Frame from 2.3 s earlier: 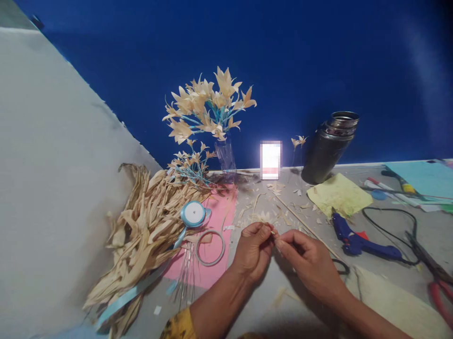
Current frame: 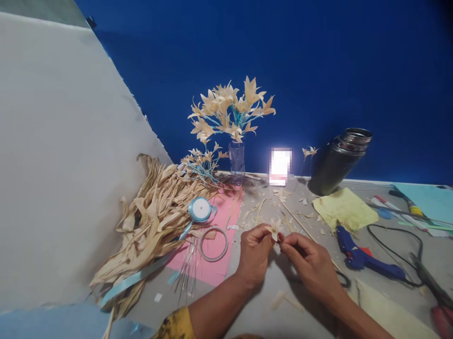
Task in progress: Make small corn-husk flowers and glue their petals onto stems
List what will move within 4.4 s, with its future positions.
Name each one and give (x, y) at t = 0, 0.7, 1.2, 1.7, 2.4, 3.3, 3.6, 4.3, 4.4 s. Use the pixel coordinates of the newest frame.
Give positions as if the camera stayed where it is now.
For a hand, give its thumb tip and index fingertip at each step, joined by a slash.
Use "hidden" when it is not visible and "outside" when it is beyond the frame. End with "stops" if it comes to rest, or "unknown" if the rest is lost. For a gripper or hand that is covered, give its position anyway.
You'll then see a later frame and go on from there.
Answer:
small corn-husk flower on wire stem: (275, 232) (280, 223) (270, 225) (273, 227) (312, 199) (277, 203) (281, 189) (303, 154) (304, 154)
left hand: (280, 233)/(282, 242) (286, 237)/(289, 241) (283, 232)/(286, 235) (282, 237)/(277, 236) (260, 241)/(262, 258) (295, 217)/(293, 229) (294, 209)/(293, 221) (300, 176)/(304, 178) (300, 177)/(304, 178)
right hand: (282, 242)/(282, 253) (286, 238)/(283, 245) (282, 245)/(280, 254) (282, 245)/(279, 254) (303, 221)/(296, 227) (296, 229)/(292, 236) (293, 230)/(288, 238) (304, 218)/(296, 215) (304, 218)/(295, 216)

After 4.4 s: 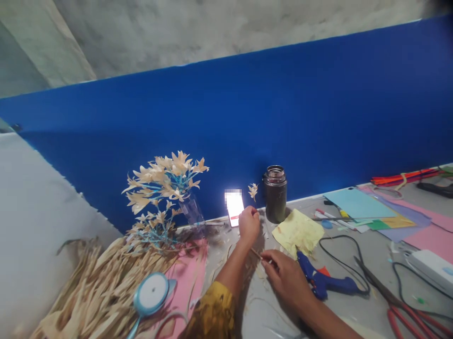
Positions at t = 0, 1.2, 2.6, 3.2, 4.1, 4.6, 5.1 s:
left hand: (256, 214)/(259, 215) (232, 210)/(236, 211) (145, 309)/(154, 309) (179, 312)/(187, 318) (204, 305)/(205, 319) (261, 319)/(268, 330) outside
right hand: (265, 262)/(259, 260) (263, 273)/(259, 277) (260, 213)/(259, 215) (255, 214)/(259, 210) (255, 231)/(259, 238) (242, 296)/(231, 328) (244, 283)/(245, 293)

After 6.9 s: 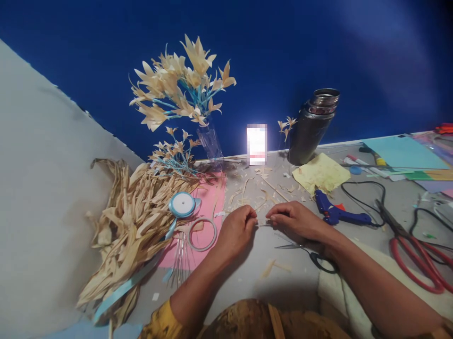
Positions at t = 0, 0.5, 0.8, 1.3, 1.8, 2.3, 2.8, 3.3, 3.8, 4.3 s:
thin wire stem: (263, 225) (260, 230) (259, 234) (257, 231) (261, 244) (250, 224) (244, 241) hidden hidden hidden
thin corn-husk strip: hidden hidden hidden (290, 188) (283, 186) (265, 208) (255, 223) (254, 211) (249, 211) (258, 217)
left hand: (255, 221)/(257, 223) (257, 232)/(260, 233) (252, 236)/(256, 242) (251, 225)/(247, 240) (253, 237)/(258, 233) (252, 207)/(258, 212) (259, 210)/(260, 213) (253, 208)/(250, 215) (233, 199)/(239, 197) (258, 216)/(258, 224)
right hand: (273, 218)/(267, 223) (265, 229)/(264, 234) (267, 233)/(265, 237) (263, 233)/(264, 240) (280, 185)/(283, 189) (267, 203)/(270, 214) (256, 224)/(261, 230) (263, 211)/(261, 212) (259, 211)/(263, 219) (262, 216)/(261, 220)

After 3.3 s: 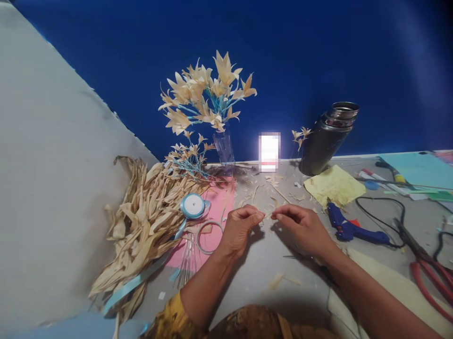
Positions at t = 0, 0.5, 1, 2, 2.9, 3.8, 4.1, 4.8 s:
thin corn-husk strip: (267, 218) (262, 217) (270, 224) (265, 235) (268, 227) (273, 228) (272, 226) (270, 228)
left hand: (266, 215)/(262, 221) (246, 204)/(251, 202) (270, 223)/(269, 232) (259, 212)/(261, 206) (267, 222)/(267, 237) (268, 228)/(273, 231) (267, 228)/(269, 228) (264, 226)/(265, 225)
right hand: (275, 219)/(272, 219) (272, 218)/(274, 226) (273, 223)/(272, 228) (266, 239)/(270, 240) (271, 226)/(271, 231) (273, 229)/(271, 231) (271, 223)/(272, 232) (273, 229)/(274, 236)

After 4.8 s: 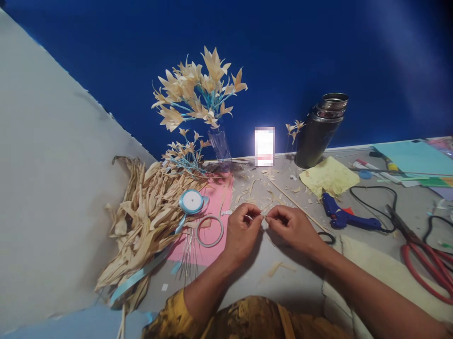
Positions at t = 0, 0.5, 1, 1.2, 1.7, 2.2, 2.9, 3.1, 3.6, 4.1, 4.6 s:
left hand: (260, 218)/(260, 216) (265, 216)/(263, 219) (261, 216)/(266, 219) (262, 217)/(268, 221) (263, 211)/(260, 217) (256, 206)/(254, 211) (263, 217)/(268, 218) (261, 216)/(265, 217) (258, 209)/(260, 213) (264, 213)/(264, 221) (259, 217)/(262, 220)
right hand: (268, 219)/(269, 226) (268, 220)/(268, 226) (267, 219)/(265, 223) (268, 219)/(265, 224) (264, 216)/(270, 226) (265, 214)/(270, 224) (270, 216)/(269, 223) (272, 214)/(272, 221) (272, 215)/(270, 218) (274, 214)/(270, 216) (274, 213)/(269, 206)

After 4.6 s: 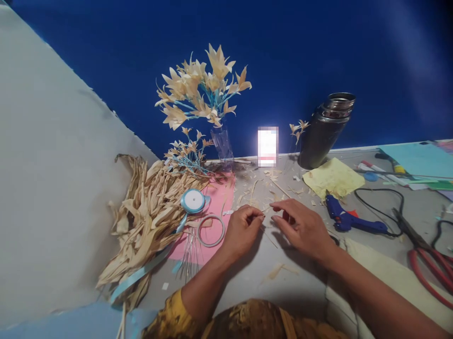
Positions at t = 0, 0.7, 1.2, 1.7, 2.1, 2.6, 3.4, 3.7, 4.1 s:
thin corn-husk strip: (266, 213) (269, 220) (269, 216) (267, 216) (268, 214) (265, 220) (266, 221) (266, 222) (271, 223)
left hand: (261, 217)/(265, 221) (265, 219)/(269, 225) (272, 214)/(270, 212) (259, 206)/(260, 202) (269, 211)/(272, 205) (268, 213)/(264, 215) (269, 216)/(259, 223) (270, 217)/(262, 223) (272, 217)/(267, 227)
right hand: (277, 214)/(271, 206) (272, 219)/(268, 222) (271, 215)/(272, 220) (268, 216)/(273, 224) (268, 215)/(269, 223) (267, 219)/(266, 226) (266, 221)/(265, 234) (266, 224)/(266, 231) (271, 228)/(273, 236)

